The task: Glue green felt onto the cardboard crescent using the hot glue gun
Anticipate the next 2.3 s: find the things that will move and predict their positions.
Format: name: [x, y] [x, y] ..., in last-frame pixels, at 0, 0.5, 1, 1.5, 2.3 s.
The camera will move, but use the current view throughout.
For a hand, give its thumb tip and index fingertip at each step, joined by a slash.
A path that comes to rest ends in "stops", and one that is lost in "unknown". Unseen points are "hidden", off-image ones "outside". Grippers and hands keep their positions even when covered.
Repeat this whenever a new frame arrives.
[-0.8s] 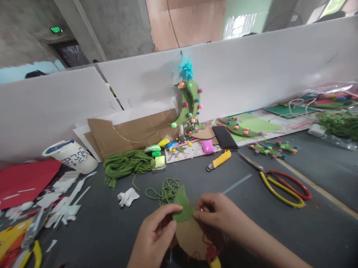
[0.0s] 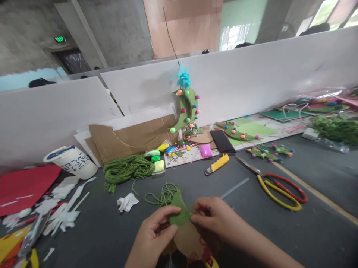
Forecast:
cardboard crescent with green-wrapped tip: [187, 235] [181, 229] [160, 195] [159, 193] [175, 199]
yellow hot glue gun: [210, 261] [210, 261] [210, 261] [177, 234] [195, 212]
loose green yarn strand: [165, 195] [167, 194] [172, 205] stops
left hand: [176, 227]/[180, 213] [167, 218]/[171, 207] [144, 199]/[144, 190] [143, 198]/[143, 190] [158, 207]/[161, 196]
right hand: [196, 219]/[196, 224] [197, 215]/[192, 213] [203, 199]/[204, 199] [197, 243]/[194, 240] [189, 220]/[186, 215]

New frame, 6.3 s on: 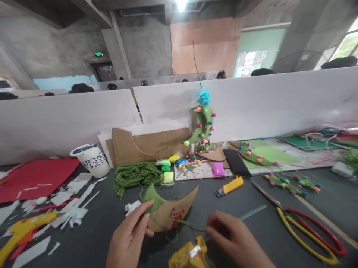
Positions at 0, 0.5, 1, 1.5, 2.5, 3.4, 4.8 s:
cardboard crescent with green-wrapped tip: [168, 214] [185, 248] [185, 252] [185, 251] [187, 254] [186, 253] [183, 252]
loose green yarn strand: [182, 225] [175, 208] [176, 209] [173, 208] [173, 208] [174, 208] [177, 207]
left hand: [149, 215]/[151, 204] [174, 234]/[179, 224] [177, 237]/[182, 228] [178, 237]/[184, 228] [176, 238]/[185, 230] [182, 234]/[184, 228] [192, 244]/[185, 226]
right hand: [207, 229]/[212, 236] [208, 237]/[199, 220] [210, 244]/[201, 244] [201, 241]/[197, 244] [204, 245]/[202, 255] [203, 249]/[201, 255] [188, 249]/[190, 249]

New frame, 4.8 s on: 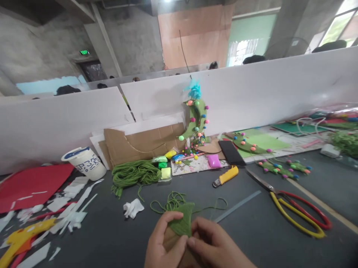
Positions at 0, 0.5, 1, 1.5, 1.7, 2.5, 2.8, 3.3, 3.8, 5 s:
cardboard crescent with green-wrapped tip: [180, 244] [186, 252] [189, 258] [189, 256] [190, 256] [187, 255] [188, 257] [190, 262] [192, 255] [201, 253]
loose green yarn strand: [173, 203] [175, 203] [178, 203] [178, 202] [179, 201] [177, 201] [179, 200] [182, 203] stops
left hand: [188, 236]/[181, 220] [178, 223]/[178, 229] [185, 231]/[185, 234] [183, 220]/[185, 229] [184, 221]/[183, 229] [186, 228]/[183, 220] [190, 235]/[186, 226] [192, 250]/[192, 239] [188, 234]/[193, 224] [194, 244]/[200, 245]
right hand: [184, 241]/[188, 241] [194, 242]/[202, 244] [194, 246]/[200, 247] [195, 243]/[200, 244] [194, 241]/[201, 243] [193, 239]/[194, 242] [193, 241]/[195, 243] [196, 262]/[197, 256] [192, 240]/[198, 243] [207, 224]/[214, 228]

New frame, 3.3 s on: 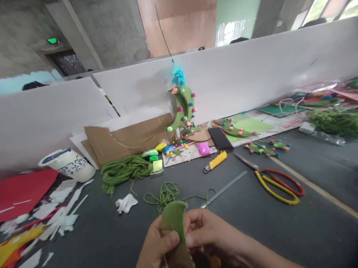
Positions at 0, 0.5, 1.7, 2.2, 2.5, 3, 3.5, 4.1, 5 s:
cardboard crescent with green-wrapped tip: [179, 247] [181, 240] [191, 236] [194, 240] [194, 241] [191, 240] [152, 221] [149, 219] [166, 223]
yellow hot glue gun: [211, 260] [211, 260] [211, 260] [211, 260] [211, 260] [211, 260] [211, 260] [178, 241] [188, 209]
left hand: [180, 236]/[182, 225] [176, 222]/[182, 212] [183, 229]/[190, 229] [171, 212]/[170, 232] [174, 227]/[169, 208] [180, 226]/[177, 199] [145, 208]/[143, 192] [141, 205]/[142, 189] [157, 212]/[158, 192]
right hand: [185, 246]/[187, 240] [181, 227]/[187, 228] [197, 209]/[203, 212] [195, 216]/[202, 216] [194, 219]/[201, 217] [194, 219]/[199, 217] [202, 208]/[197, 204] [198, 250]/[193, 239] [189, 218]/[187, 214]

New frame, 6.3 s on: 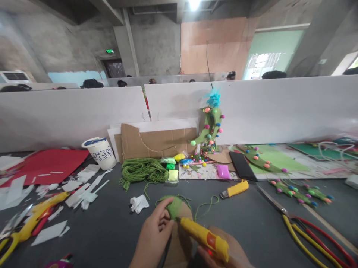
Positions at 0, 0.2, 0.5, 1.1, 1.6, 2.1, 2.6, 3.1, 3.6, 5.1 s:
cardboard crescent with green-wrapped tip: [179, 237] [179, 237] [179, 238] [175, 228] [160, 220] [185, 245] [194, 256] [196, 258] [197, 256] [200, 259]
yellow hot glue gun: [206, 239] [206, 239] [206, 239] [224, 219] [205, 241] [234, 267] stops
left hand: [172, 222]/[174, 201] [173, 222]/[174, 200] [173, 221]/[174, 200] [167, 213]/[166, 195] [155, 203]/[150, 188] [177, 230]/[181, 210] [183, 240]/[190, 218] [184, 243]/[192, 219] [183, 243]/[191, 221] [189, 250]/[193, 225]
right hand: [197, 248]/[209, 253] [197, 247]/[208, 252] [196, 245]/[207, 253] [210, 232]/[207, 229] [202, 252]/[217, 267] [205, 245]/[203, 235] [207, 241]/[205, 247] [208, 235]/[207, 238] [211, 234]/[210, 238] [209, 238]/[210, 243]

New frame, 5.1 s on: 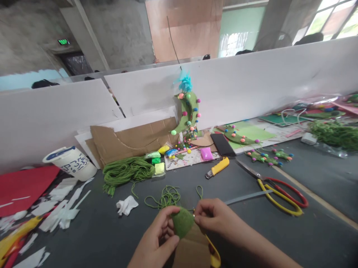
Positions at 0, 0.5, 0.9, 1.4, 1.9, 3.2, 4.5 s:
cardboard crescent with green-wrapped tip: [189, 243] [190, 243] [180, 243] [177, 247] [163, 235] [152, 226] [160, 230]
yellow hot glue gun: [211, 252] [211, 252] [211, 252] [211, 252] [211, 252] [193, 211] [191, 219]
left hand: [177, 238]/[179, 213] [173, 234]/[179, 212] [168, 230]/[172, 218] [174, 236]/[170, 219] [160, 218]/[156, 208] [149, 209]/[145, 201] [155, 212]/[153, 202]
right hand: [196, 220]/[197, 225] [196, 222]/[198, 225] [192, 231]/[194, 236] [189, 235]/[191, 242] [196, 211]/[189, 210] [197, 232]/[191, 229] [186, 226]/[186, 227]

